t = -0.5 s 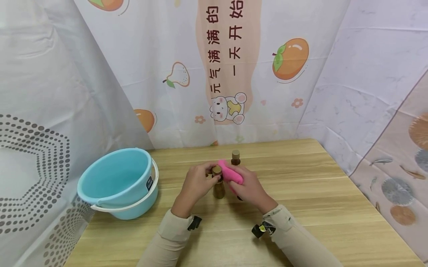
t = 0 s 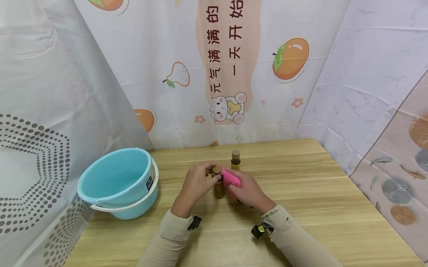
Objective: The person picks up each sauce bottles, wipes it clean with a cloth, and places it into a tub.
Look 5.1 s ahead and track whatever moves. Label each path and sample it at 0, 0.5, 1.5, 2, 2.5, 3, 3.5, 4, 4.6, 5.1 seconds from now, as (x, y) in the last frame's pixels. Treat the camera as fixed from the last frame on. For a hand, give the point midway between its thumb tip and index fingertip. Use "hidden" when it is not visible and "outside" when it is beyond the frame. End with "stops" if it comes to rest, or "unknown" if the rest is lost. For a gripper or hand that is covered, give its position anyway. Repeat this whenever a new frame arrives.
right hand: (225, 179) (224, 183) (224, 173) (224, 177) (223, 183) (224, 182) (224, 175) (225, 175) (224, 181) (225, 188)

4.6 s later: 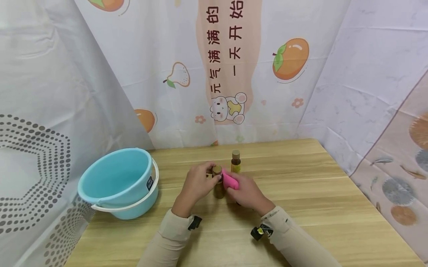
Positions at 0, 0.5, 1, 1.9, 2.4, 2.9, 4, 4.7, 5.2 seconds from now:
brown sauce bottle with gold label: (219, 185) (219, 184) (214, 178) (171, 156) (143, 151) (131, 152) (135, 167) (135, 175) (137, 174)
left hand: (218, 172) (218, 172) (213, 166) (166, 138) (132, 130) (119, 132) (128, 154) (129, 167) (129, 169)
right hand: (224, 181) (225, 188) (224, 189) (226, 190) (226, 190) (225, 190) (226, 189) (226, 189) (229, 189)

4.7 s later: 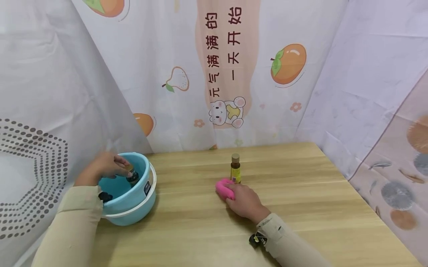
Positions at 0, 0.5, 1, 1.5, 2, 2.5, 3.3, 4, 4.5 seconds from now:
small sauce bottle with yellow label: (235, 169) (235, 169) (235, 169) (235, 169) (235, 169) (236, 170) (232, 177) (227, 187) (227, 188)
pink cleaning cloth: (225, 189) (230, 190) (255, 187) (268, 177) (272, 176) (271, 176) (265, 178) (253, 181) (240, 183)
left hand: (127, 171) (127, 173) (129, 168) (164, 145) (219, 152) (239, 158) (234, 166) (229, 175) (229, 176)
right hand: (225, 193) (229, 193) (259, 193) (272, 180) (275, 178) (275, 177) (267, 180) (250, 178) (233, 181)

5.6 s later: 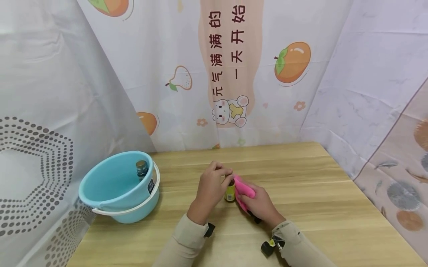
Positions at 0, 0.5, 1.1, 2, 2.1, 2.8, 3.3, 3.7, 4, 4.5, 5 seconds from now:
right hand: (237, 189) (238, 188) (239, 184) (238, 191) (238, 192) (240, 183) (240, 183) (239, 188) (240, 189) (239, 188) (241, 182)

